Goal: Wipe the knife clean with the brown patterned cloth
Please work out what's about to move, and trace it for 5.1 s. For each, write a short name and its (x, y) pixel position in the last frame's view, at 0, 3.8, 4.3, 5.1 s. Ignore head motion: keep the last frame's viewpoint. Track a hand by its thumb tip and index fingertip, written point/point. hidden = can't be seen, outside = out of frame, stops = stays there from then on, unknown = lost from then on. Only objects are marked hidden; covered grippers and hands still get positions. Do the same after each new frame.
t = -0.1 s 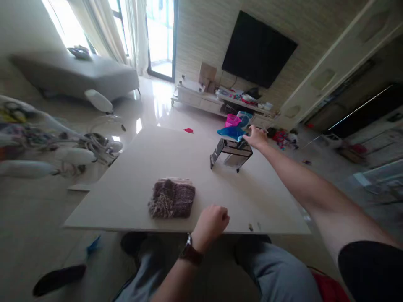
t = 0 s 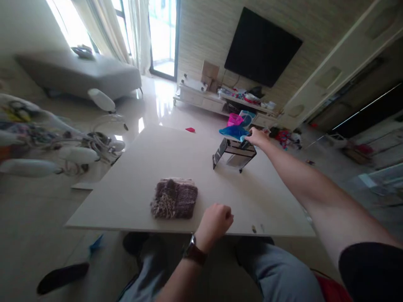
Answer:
brown patterned cloth: (174, 199) (224, 186) (238, 202) (228, 194)
left hand: (230, 217)/(229, 223) (217, 175)/(215, 173) (238, 197)/(232, 191) (224, 185)/(217, 180)
right hand: (245, 138)/(249, 132) (242, 215)/(241, 216) (242, 214)/(242, 216) (241, 217)/(242, 219)

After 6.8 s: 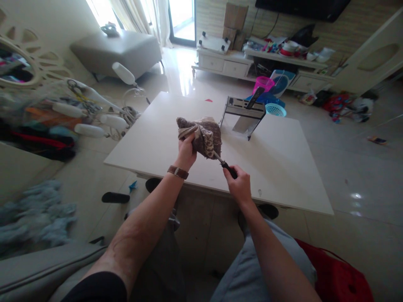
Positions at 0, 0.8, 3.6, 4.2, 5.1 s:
brown patterned cloth: (203, 137) (205, 138) (218, 149) (215, 148) (214, 146)
black-handled knife-sharpening steel rod: (215, 155) (230, 144) (219, 157) (217, 155) (216, 154)
left hand: (198, 131)/(194, 128) (203, 131)/(200, 129) (214, 140)/(211, 138) (213, 140)/(210, 138) (212, 138)/(208, 136)
right hand: (223, 168)/(224, 172) (237, 162)/(237, 170) unknown

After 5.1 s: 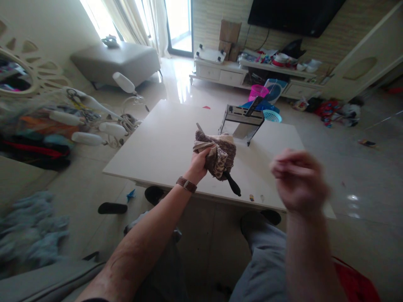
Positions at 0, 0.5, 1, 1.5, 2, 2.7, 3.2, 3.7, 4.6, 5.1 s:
brown patterned cloth: (217, 154) (212, 149) (194, 139) (216, 152) (190, 139) (218, 153) (213, 150) (205, 148) hidden hidden
black-handled knife-sharpening steel rod: (220, 162) (222, 162) (221, 158) (224, 164) (220, 156) (223, 160) (222, 162) (220, 164) (224, 170) (217, 163)
left hand: (215, 146)/(211, 144) (208, 141)/(203, 140) (188, 131)/(186, 130) (214, 142)/(209, 140) (184, 129)/(183, 130) (216, 145)/(211, 142) (208, 141)/(205, 140) (199, 138)/(197, 139) unknown
right hand: (254, 165)/(253, 165) (229, 175)/(228, 177) (236, 176)/(236, 180) (229, 175)/(229, 180) (233, 175)/(235, 180) (231, 176)/(231, 180) (233, 178)/(232, 181) (233, 179)/(233, 183) (226, 175)/(225, 170) (226, 172)/(222, 170)

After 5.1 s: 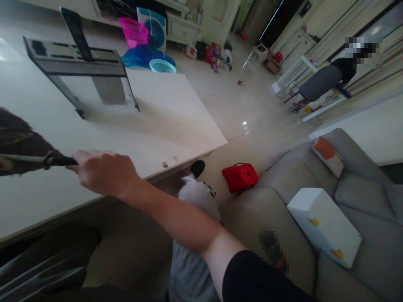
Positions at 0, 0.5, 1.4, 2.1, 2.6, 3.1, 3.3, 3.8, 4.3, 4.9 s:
brown patterned cloth: hidden outside outside (56, 146) (16, 142) outside outside (10, 130) (20, 135) (31, 140)
black-handled knife-sharpening steel rod: (35, 159) outside (20, 162) (42, 134) (28, 144) (31, 125) (23, 137) (40, 152) (29, 157) (42, 144)
right hand: (71, 164)/(73, 162) (71, 160)/(84, 159) (80, 169)/(89, 166) (80, 155)/(88, 154) (71, 160)/(84, 162) (76, 153)/(93, 155) (69, 158)/(86, 158) (65, 164)/(78, 163) (88, 163)/(97, 162) (75, 161)/(89, 159)

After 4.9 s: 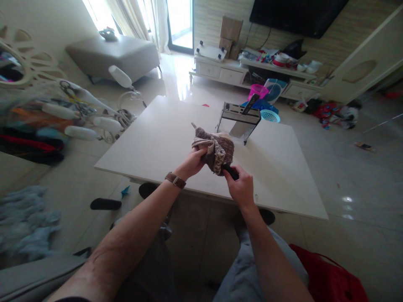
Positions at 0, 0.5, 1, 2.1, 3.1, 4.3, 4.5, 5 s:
brown patterned cloth: (215, 151) (201, 141) (187, 137) (178, 136) (195, 139) (187, 133) (190, 135) (201, 143)
black-handled knife-sharpening steel rod: (217, 154) (212, 158) (213, 155) (209, 157) (211, 159) (210, 160) (212, 161) (214, 161)
left hand: (210, 145)/(210, 141) (196, 135)/(195, 133) (180, 129)/(181, 128) (173, 127)/(173, 127) (188, 131)/(188, 130) (179, 127)/(180, 125) (181, 127)/(183, 128) (195, 135)/(193, 133)

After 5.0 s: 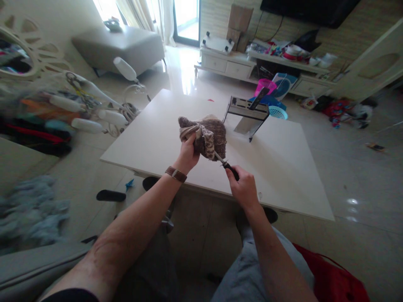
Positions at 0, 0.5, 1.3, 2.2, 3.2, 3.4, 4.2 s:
brown patterned cloth: (206, 138) (221, 152) (212, 145) (230, 158) (192, 129) (204, 130) (216, 142)
black-handled knife-sharpening steel rod: (219, 157) (222, 152) (221, 156) (225, 153) (237, 147) (247, 143) (222, 158)
left hand: (200, 129)/(198, 128) (222, 148)/(220, 143) (211, 138)/(206, 134) (229, 156)/(226, 150) (181, 122)/(183, 122) (185, 121)/(194, 119) (211, 136)/(208, 133)
right hand: (227, 169)/(226, 173) (230, 171)/(232, 168) (231, 170)/(230, 169) (238, 166)/(237, 172) (243, 166)/(248, 170) (249, 162)/(256, 168) (227, 170)/(230, 174)

